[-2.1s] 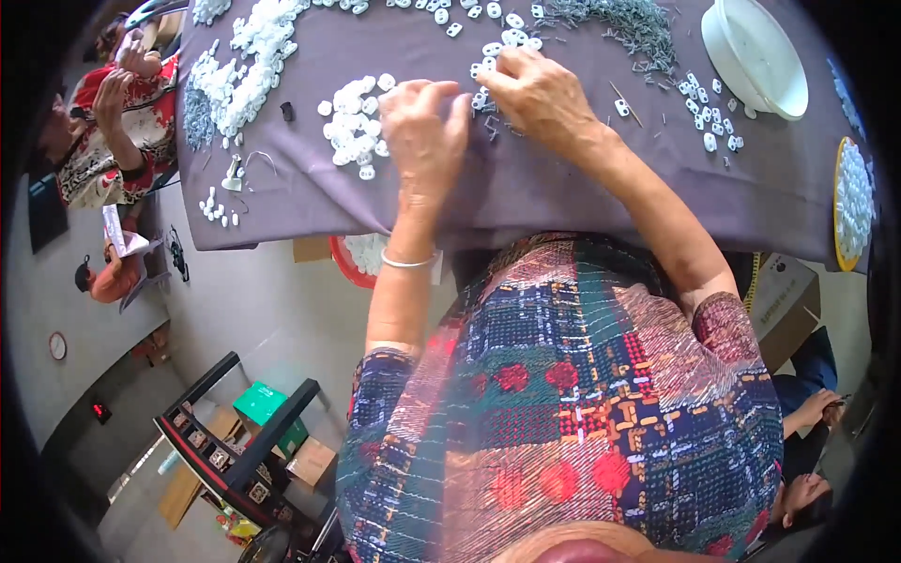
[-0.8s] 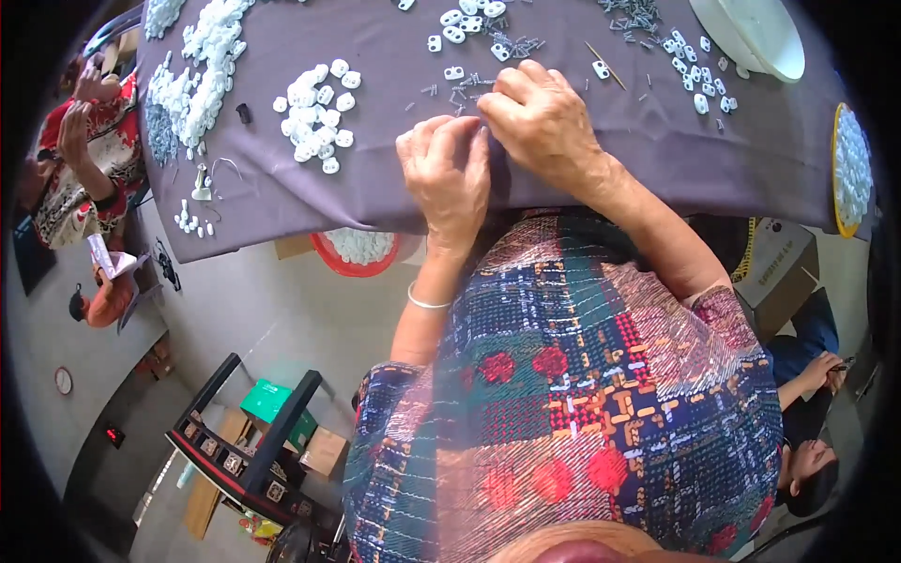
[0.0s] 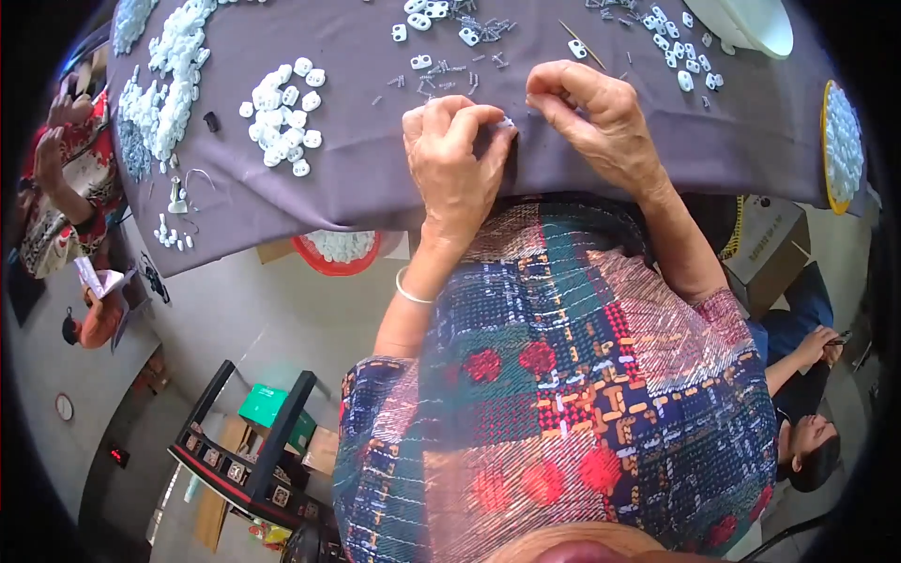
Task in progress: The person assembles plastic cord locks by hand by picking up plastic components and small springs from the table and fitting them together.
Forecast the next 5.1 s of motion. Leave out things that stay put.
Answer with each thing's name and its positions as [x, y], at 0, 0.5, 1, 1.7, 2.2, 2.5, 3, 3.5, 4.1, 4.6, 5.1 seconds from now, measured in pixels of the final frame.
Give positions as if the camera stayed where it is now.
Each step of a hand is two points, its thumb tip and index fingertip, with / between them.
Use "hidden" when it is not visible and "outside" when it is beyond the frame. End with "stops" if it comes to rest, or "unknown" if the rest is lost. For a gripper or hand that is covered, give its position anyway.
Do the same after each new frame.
white cord lock plunger: [505, 125] [470, 120] [543, 74] [515, 97] [495, 115] [500, 117] [498, 124] [498, 124] [492, 133] [492, 122] [490, 119]
small metal spring: hidden hidden hidden [477, 108] [480, 116] [485, 119] [484, 126] stops
left hand: [502, 133]/[491, 118] [455, 124]/[456, 116] [469, 118]/[465, 110] [478, 115]/[468, 110] [478, 128]/[466, 112] [484, 130]/[469, 114] [484, 137]/[468, 120] [484, 137]/[470, 124] [479, 140]/[467, 124] [477, 136]/[479, 127] [480, 127]/[485, 126]
right hand: [538, 97]/[533, 82] [508, 110]/[498, 93] [551, 77]/[538, 67] [526, 103]/[526, 95] [508, 113]/[498, 111] [510, 117]/[505, 112] [506, 126]/[504, 121] [506, 123]/[500, 124] [498, 131]/[497, 132] [500, 116]/[497, 125] [497, 114]/[492, 121]

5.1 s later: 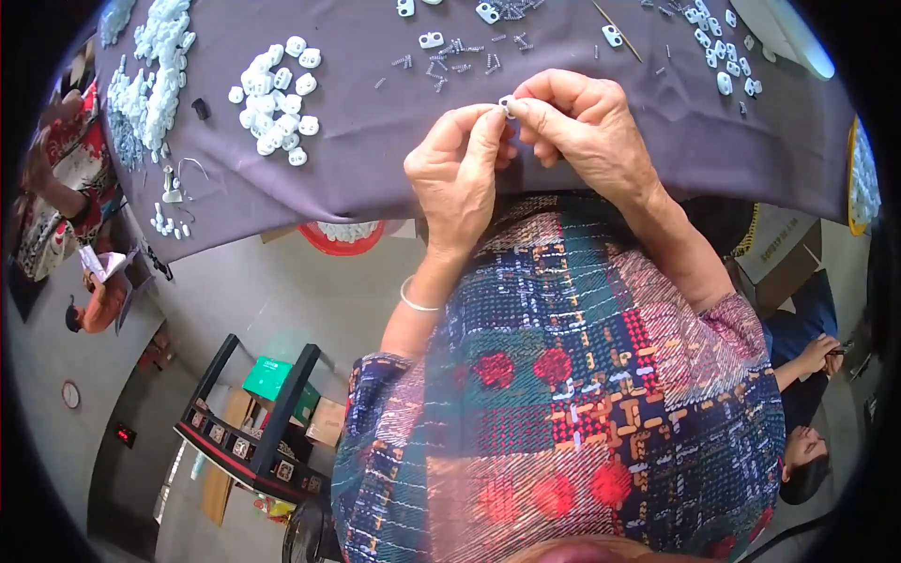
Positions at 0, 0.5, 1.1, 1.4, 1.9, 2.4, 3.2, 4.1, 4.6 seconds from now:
white cord lock plunger: [508, 106] [510, 103] [511, 101] [523, 88] [520, 83] [524, 100] hidden [519, 116] [508, 115]
small metal spring: [498, 113] [498, 110] [507, 100] [511, 95] [506, 90] [509, 106] hidden [506, 126] [496, 124]
white oval cord lock housing: hidden hidden outside outside outside [462, 112] [455, 123] [479, 132] [479, 134]
left hand: [496, 114]/[502, 112] [480, 110]/[495, 105] [504, 109]/[507, 106] [475, 92]/[450, 73] outside [445, 112]/[447, 94] [453, 129]/[446, 121] [461, 133]/[467, 111] [461, 135]/[466, 116]
right hand: [516, 101]/[510, 108] [519, 99]/[514, 104] [518, 100]/[515, 106] [531, 86]/[527, 93] [526, 83]/[525, 88] [532, 97]/[528, 100] unknown

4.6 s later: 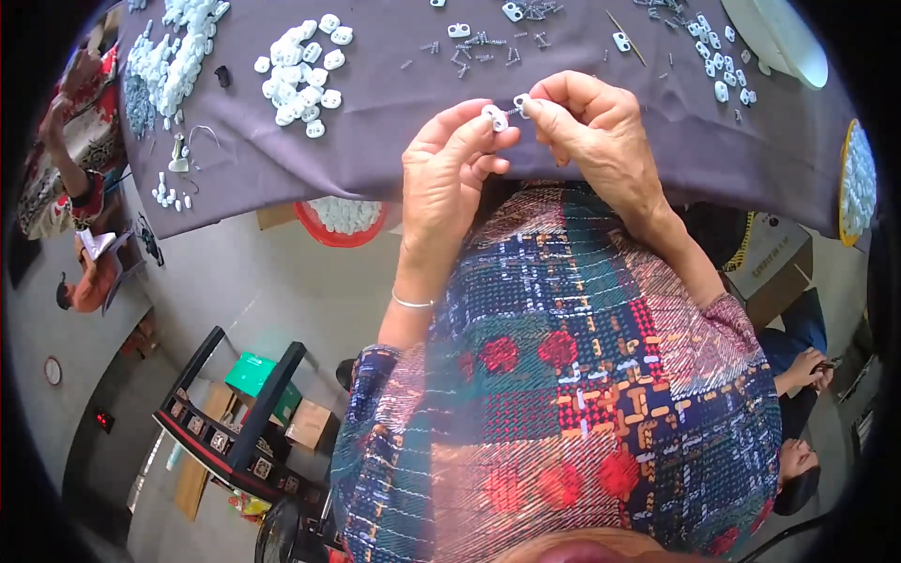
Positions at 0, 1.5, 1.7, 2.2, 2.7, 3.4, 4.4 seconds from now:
white cord lock plunger: [522, 104] [513, 125] [515, 125] [512, 118] [519, 113] [519, 120] hidden
white oval cord lock housing: [496, 118] [502, 130] [504, 130] [503, 120] [515, 116] [514, 122] [502, 118]
left hand: [477, 120]/[482, 104] [493, 131]/[492, 118] [494, 131]/[493, 119] [495, 123]/[494, 111] [495, 116]/[498, 106] [496, 120]/[497, 113] [488, 120]/[489, 114]
right hand: [529, 102]/[529, 105] [521, 121]/[519, 121] [521, 122]/[522, 126] [518, 117]/[516, 121] [520, 132]/[526, 106] [521, 136]/[531, 119] [514, 140]/[515, 124]

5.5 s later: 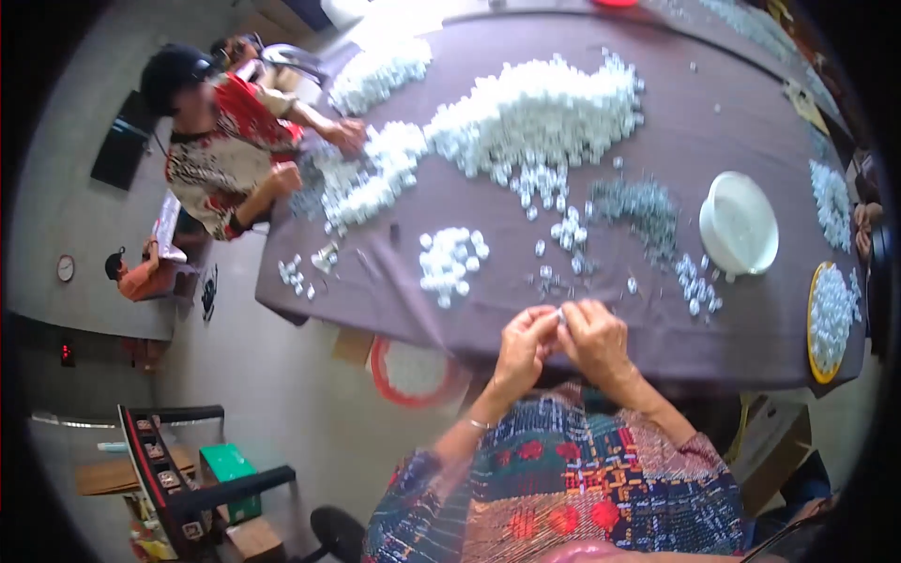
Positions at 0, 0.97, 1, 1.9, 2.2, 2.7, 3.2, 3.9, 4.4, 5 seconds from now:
white oval cord lock housing: [560, 314] [496, 293] [493, 290] hidden hidden hidden hidden hidden hidden hidden
white oval cord lock housing: hidden hidden hidden hidden hidden hidden [557, 236] [578, 242] stops
white oval cord lock housing: hidden hidden hidden hidden [547, 235] [545, 246] [533, 247] stops
left hand: [548, 315]/[551, 310] [497, 305]/[490, 303] [494, 298]/[486, 296] [548, 258]/[540, 245] [546, 258]/[538, 244] [537, 254]/[532, 245] [537, 258]/[528, 240] [532, 255]/[523, 239] [532, 272]/[528, 259] [559, 295]/[557, 285]
right hand: [562, 327]/[569, 318] [595, 328]/[597, 316] [598, 324]/[600, 313] [598, 279]/[597, 268] [558, 240]/[554, 224] [597, 250]/[592, 237] [585, 248]/[582, 236] [580, 264]/[574, 249] [598, 293]/[593, 277] [586, 294]/[583, 276]

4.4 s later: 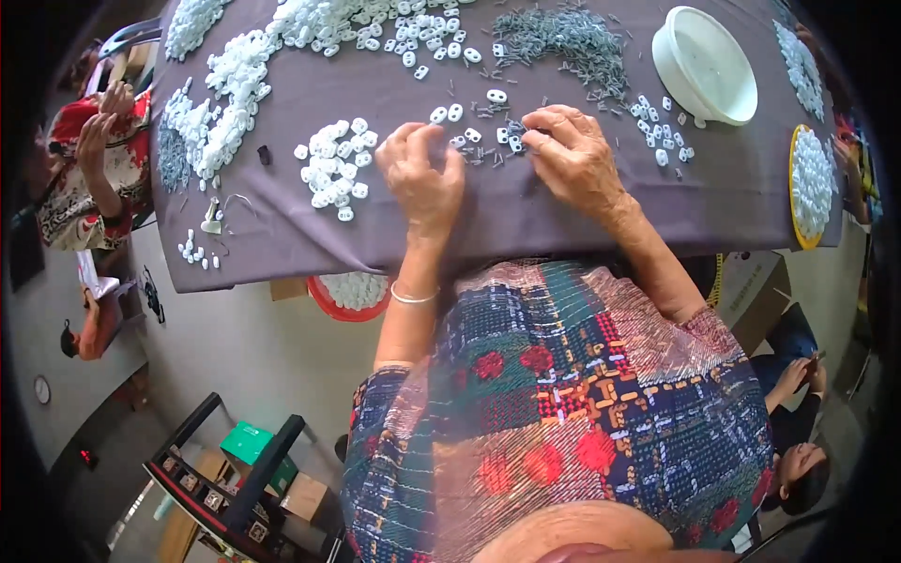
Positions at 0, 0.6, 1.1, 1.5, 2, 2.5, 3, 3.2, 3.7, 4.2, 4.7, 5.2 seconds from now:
white cord lock plunger: hidden hidden [503, 143] [503, 143] [532, 149] [562, 157] [574, 166] [570, 171] [562, 173] stops
left hand: [445, 144]/[436, 130] [487, 164]/[482, 153] [478, 164]/[465, 148] [462, 166]/[447, 146] [453, 167]/[440, 143] [458, 164]/[453, 149] [503, 171]/[500, 165] [505, 172]/[501, 167] [510, 166]/[509, 152] [492, 167]/[489, 158] [479, 186]/[475, 175] [498, 175]/[494, 168]
right hand: [538, 154]/[528, 136] [523, 158]/[514, 137] [549, 168]/[544, 149] [538, 163]/[532, 148] [513, 141]/[507, 129] [566, 153]/[562, 151] [578, 165]/[571, 163] [574, 170]/[569, 166] [568, 173]/[568, 167] [568, 173]/[568, 168] [568, 173]/[569, 166] [569, 174]/[561, 168]

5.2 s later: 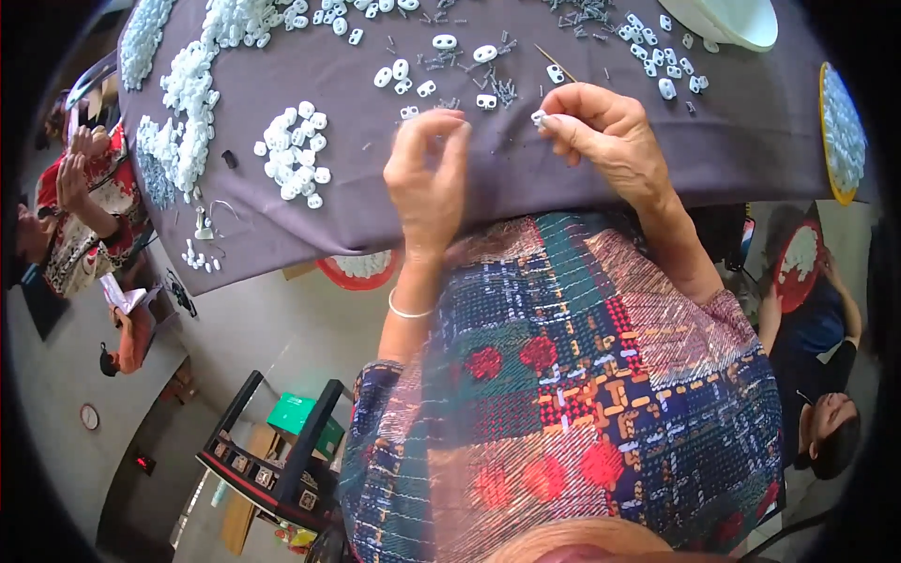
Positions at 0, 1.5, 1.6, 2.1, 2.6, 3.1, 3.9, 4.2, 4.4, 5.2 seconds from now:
white cord lock plunger: [539, 118] [544, 120] [544, 122] [536, 120] [541, 117] [539, 122] [538, 122] [500, 146] [493, 157] [499, 178]
small metal spring: hidden hidden hidden hidden hidden hidden [480, 132] [483, 150] [483, 160] [490, 178]
left hand: [464, 129]/[457, 123] [468, 259]/[471, 248] [450, 250]/[457, 241] [493, 211]/[493, 203] [437, 245]/[447, 238] [457, 162]/[442, 143] [476, 137]/[466, 131] [476, 162]/[463, 148] [481, 171]/[464, 156] [488, 183]/[476, 178]
right hand: [548, 118]/[538, 111] [553, 119]/[545, 117] [553, 119]/[545, 118] [544, 118]/[538, 115] [549, 116]/[543, 114] [547, 120]/[539, 118] [545, 123]/[538, 121] [513, 144]/[506, 144] [507, 155]/[501, 152] [509, 176]/[505, 173]

